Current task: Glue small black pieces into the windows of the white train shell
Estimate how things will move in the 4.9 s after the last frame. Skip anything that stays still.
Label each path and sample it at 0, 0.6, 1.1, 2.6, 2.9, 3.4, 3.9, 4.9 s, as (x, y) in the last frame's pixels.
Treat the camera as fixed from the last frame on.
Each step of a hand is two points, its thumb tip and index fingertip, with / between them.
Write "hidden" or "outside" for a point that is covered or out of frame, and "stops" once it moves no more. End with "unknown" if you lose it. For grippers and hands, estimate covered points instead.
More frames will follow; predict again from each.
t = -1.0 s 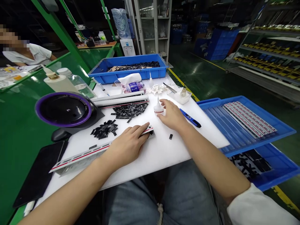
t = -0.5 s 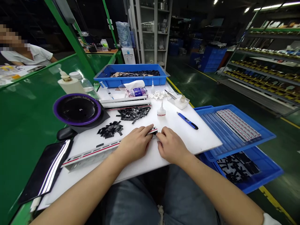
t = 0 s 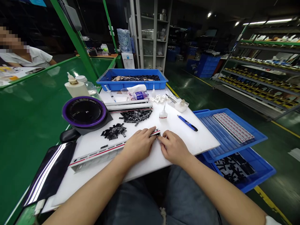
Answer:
white train shell with red stripe: (114, 151) (114, 150) (113, 150) (120, 140) stops
small white glue bottle with red label: (163, 114) (163, 114) (163, 114) (165, 109) (178, 103) (182, 100) (180, 102) (175, 109)
left hand: (151, 142)/(157, 136) (152, 141)/(156, 136) (151, 141)/(157, 135) (150, 131)/(155, 129) stops
right hand: (163, 143)/(158, 139) (162, 143)/(160, 141) (161, 144)/(159, 142) (163, 113)/(160, 105) (178, 104)/(177, 101) (183, 102)/(182, 102) (183, 103)/(178, 101) (178, 98)/(174, 108)

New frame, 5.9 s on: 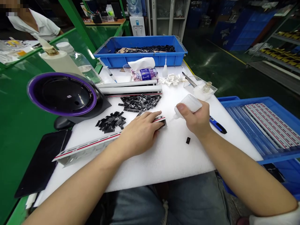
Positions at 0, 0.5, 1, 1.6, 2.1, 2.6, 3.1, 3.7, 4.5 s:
small white glue bottle with red label: (188, 106) (187, 105) (187, 105) (198, 100) (193, 93) (172, 103) stops
thin applicator stick: hidden hidden hidden hidden hidden hidden hidden (224, 94) (168, 126)
right hand: (177, 104)/(188, 116) (174, 105)/(185, 115) (175, 104)/(185, 116) (197, 89)/(190, 100) (192, 92)/(189, 92) (167, 110)/(170, 103) unknown

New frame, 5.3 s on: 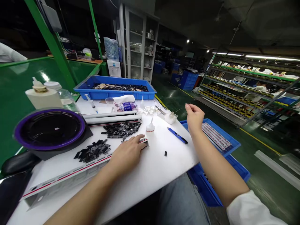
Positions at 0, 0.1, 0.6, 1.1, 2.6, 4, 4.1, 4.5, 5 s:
white train shell with red stripe: (93, 170) (94, 170) (92, 169) (97, 165) (115, 164) (140, 163) stops
small black window piece: (165, 153) (165, 153) (165, 153) (165, 153) hidden (128, 224) outside outside outside
left hand: (141, 149)/(147, 147) (141, 148)/(147, 148) (140, 148)/(147, 147) (142, 146)/(145, 143) (155, 150)/(155, 144) (128, 224)/outside (128, 224)/outside outside (124, 223)/outside
right hand: (187, 105)/(185, 106) (183, 104)/(182, 105) (173, 126)/(173, 123) (171, 146)/(169, 147) (174, 151)/(174, 152) outside outside outside outside

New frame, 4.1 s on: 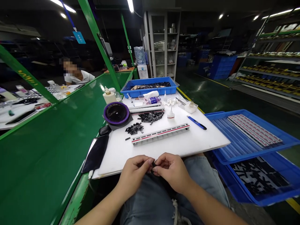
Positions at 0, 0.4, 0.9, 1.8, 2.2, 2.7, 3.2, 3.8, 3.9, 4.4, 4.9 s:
small white glue bottle with red label: (171, 114) (171, 114) (171, 114) (171, 114) (171, 114) (171, 114) (171, 114) (170, 115) (170, 115) (145, 113) (151, 114)
small black window piece: (154, 164) (152, 165) (151, 163) (131, 144) (132, 143) (133, 142) hidden hidden hidden hidden hidden
left hand: (154, 159)/(155, 166) (153, 159)/(153, 166) (151, 157)/(153, 163) (130, 147)/(133, 147) (132, 143)/(134, 142) (137, 144)/(135, 142) (136, 144)/(135, 143) (140, 142)/(136, 143) stops
right hand: (152, 169)/(156, 167) (151, 169)/(153, 168) (150, 167)/(153, 162) (163, 139)/(159, 133) (162, 137)/(159, 128) (162, 137)/(159, 127) (163, 136)/(160, 127) (170, 119)/(171, 115) (169, 118)/(170, 116) (144, 110)/(141, 103) (151, 110)/(149, 112)

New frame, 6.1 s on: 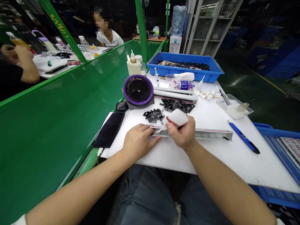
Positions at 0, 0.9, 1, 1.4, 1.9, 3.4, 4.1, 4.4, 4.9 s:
small white glue bottle with red label: (177, 119) (168, 124) (174, 121) (236, 100) (218, 103) (207, 113) stops
thin applicator stick: hidden hidden hidden hidden hidden (231, 116) (156, 137) (158, 136) (184, 132)
right hand: (166, 124)/(169, 128) (160, 128)/(162, 129) (167, 124)/(169, 123) (236, 103)/(231, 107) (212, 104)/(214, 98) (256, 114)/(257, 126) (161, 135)/(161, 141) (165, 135)/(164, 138) (202, 134)/(203, 138)

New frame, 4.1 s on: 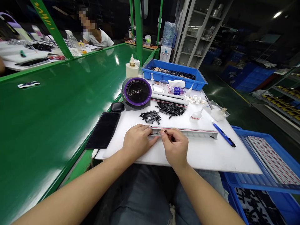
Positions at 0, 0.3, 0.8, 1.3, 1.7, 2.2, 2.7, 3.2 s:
thin applicator stick: (157, 134) (160, 132) (184, 127) (233, 104) (247, 102) (160, 133) (175, 126) (233, 103)
right hand: (162, 132)/(162, 138) (167, 131)/(165, 134) (199, 128)/(199, 131) (243, 100)/(243, 103) (257, 100)/(255, 106) (166, 132)/(165, 138) (188, 126)/(187, 130) (243, 98)/(242, 101)

